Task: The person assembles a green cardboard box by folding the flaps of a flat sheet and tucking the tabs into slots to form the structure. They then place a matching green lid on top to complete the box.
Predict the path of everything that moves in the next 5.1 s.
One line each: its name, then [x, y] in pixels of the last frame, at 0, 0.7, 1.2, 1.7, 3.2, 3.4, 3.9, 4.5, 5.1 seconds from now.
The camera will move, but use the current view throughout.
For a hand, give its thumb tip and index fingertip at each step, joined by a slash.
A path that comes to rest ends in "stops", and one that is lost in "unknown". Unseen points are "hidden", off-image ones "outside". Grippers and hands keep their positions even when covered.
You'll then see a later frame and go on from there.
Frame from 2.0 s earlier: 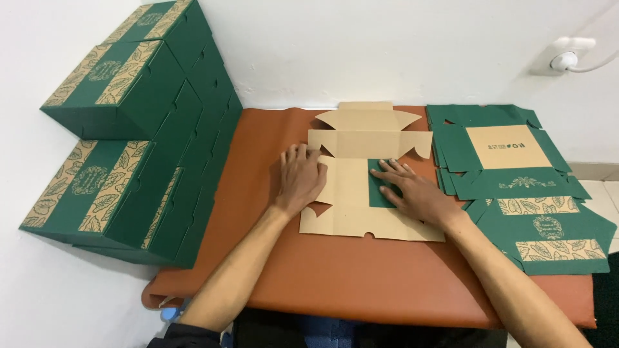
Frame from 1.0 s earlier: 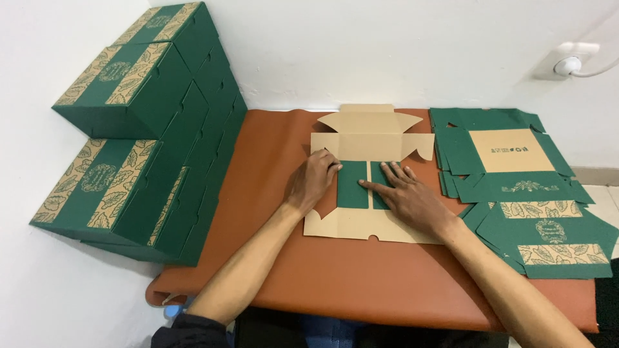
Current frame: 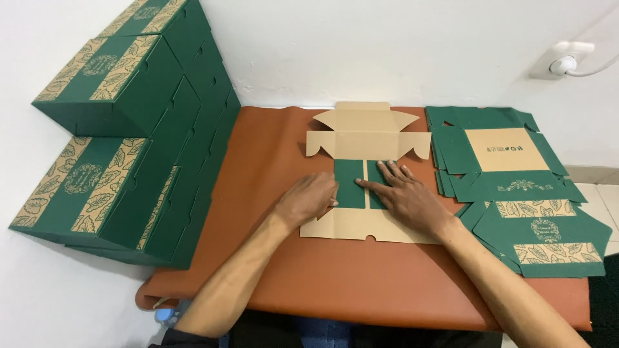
green cardboard box with leaf pattern: [367, 173] [366, 172] [355, 183] [375, 168] [391, 164] [390, 164] [390, 164] [390, 163] [374, 152]
left hand: [331, 203]/[319, 206] [332, 194]/[340, 172] [310, 178]/[311, 146] [315, 166]/[316, 133] [353, 187]/[340, 191] [356, 191]/[344, 194] [359, 193]/[354, 183] [366, 198]/[372, 169] [348, 176]/[352, 157]
right hand: [379, 192]/[358, 183] [393, 183]/[384, 166] [410, 162]/[421, 138] [423, 158]/[424, 143] [385, 185]/[384, 181] [380, 191]/[379, 186] [379, 191]/[380, 189] [382, 195]/[382, 177] [430, 172]/[406, 159]

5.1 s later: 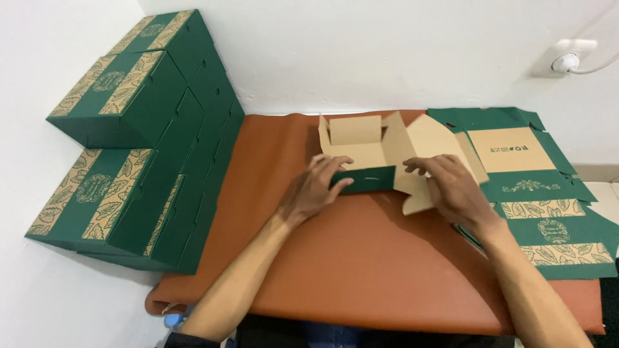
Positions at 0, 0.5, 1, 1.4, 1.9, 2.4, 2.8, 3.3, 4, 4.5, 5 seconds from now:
green cardboard box with leaf pattern: [375, 157] [377, 156] [379, 163] [379, 163] [378, 163] [371, 158] [368, 161] [366, 175] [358, 169] [359, 168] [360, 162]
left hand: [350, 181]/[353, 161] [355, 188]/[356, 177] [367, 198]/[371, 176] [368, 200]/[374, 176] [369, 201]/[374, 179] [366, 191]/[369, 166] [341, 173]/[355, 154] [324, 191]/[349, 187] [353, 202]/[351, 195] [364, 206]/[358, 189] [329, 181]/[353, 174]
right hand: [431, 175]/[407, 163] [407, 183]/[406, 178] [391, 192]/[394, 182] [385, 199]/[397, 192] [385, 193]/[392, 193] [378, 186]/[377, 175] [390, 185]/[394, 181] [416, 175]/[402, 181] [378, 200]/[391, 206] [376, 198]/[383, 192] [392, 188]/[402, 169]

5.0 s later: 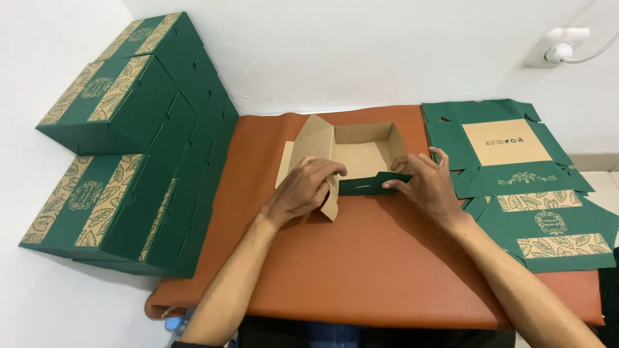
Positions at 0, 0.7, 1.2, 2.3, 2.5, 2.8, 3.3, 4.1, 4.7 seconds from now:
green cardboard box with leaf pattern: [353, 159] [355, 158] [354, 158] [355, 160] [364, 181] [360, 185] [366, 184] [367, 172] [368, 171]
left hand: [323, 180]/[346, 172] [348, 179]/[337, 180] [351, 177]/[348, 169] [364, 191]/[354, 184] [350, 189]/[338, 195] [339, 188]/[340, 194] [311, 149]/[305, 143] [318, 150]/[322, 142] [324, 158]/[331, 135]
right hand: [386, 184]/[395, 165] [380, 185]/[382, 167] [372, 186]/[366, 171] [369, 203]/[368, 176] [399, 192]/[382, 163] [385, 211]/[366, 197] [420, 159]/[404, 140] [417, 155]/[428, 147] [413, 159]/[416, 136]

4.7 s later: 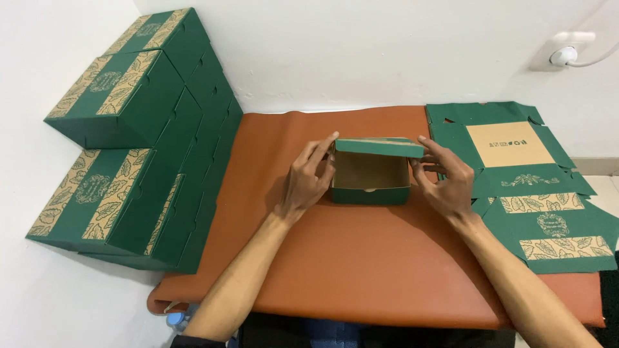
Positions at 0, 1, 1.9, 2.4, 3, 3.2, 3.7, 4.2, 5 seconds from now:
green cardboard box with leaf pattern: [373, 171] [373, 169] [372, 169] [371, 169] [371, 168] [372, 168] [371, 164] [367, 173] [41, 194]
left hand: [329, 157]/[337, 134] [336, 175]/[335, 161] [352, 192]/[358, 162] [356, 200]/[366, 164] [355, 204]/[363, 161] [352, 208]/[345, 143] [352, 201]/[337, 138] [351, 216]/[330, 148] [104, 239]/outside
right hand: [418, 160]/[421, 136] [414, 184]/[404, 157] [393, 189]/[395, 166] [378, 193]/[370, 175] [381, 188]/[371, 176] [389, 190]/[380, 167] [402, 172]/[393, 146] [420, 165]/[409, 139] [398, 178]/[397, 159]

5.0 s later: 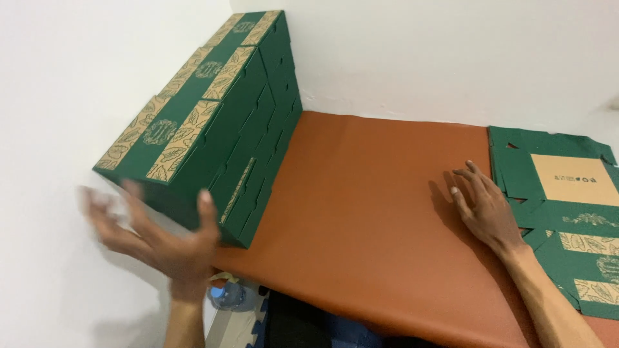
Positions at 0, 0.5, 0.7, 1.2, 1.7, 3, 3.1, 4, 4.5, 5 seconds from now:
flat green and brown cardboard sheet: [585, 218] [585, 218] [585, 218] [585, 218] [596, 218] [554, 182] [532, 167] [433, 195] stops
left hand: [203, 192]/[125, 184] [291, 195]/[277, 170] [357, 222]/[354, 194] [393, 176]/[382, 178] [391, 183]/[384, 180] [398, 191]/[386, 185] [406, 186]/[396, 173] [379, 182]/[374, 155] [424, 233]/[420, 196] [423, 232]/[420, 195]
right hand: [453, 192]/[455, 173] [454, 187]/[454, 173] [468, 182]/[471, 170] [495, 186]/[511, 179] [519, 177]/[523, 173] [607, 171]/[585, 182] outside/[596, 197] [498, 177]/[509, 160] [497, 184]/[523, 158] [474, 195]/[471, 196]

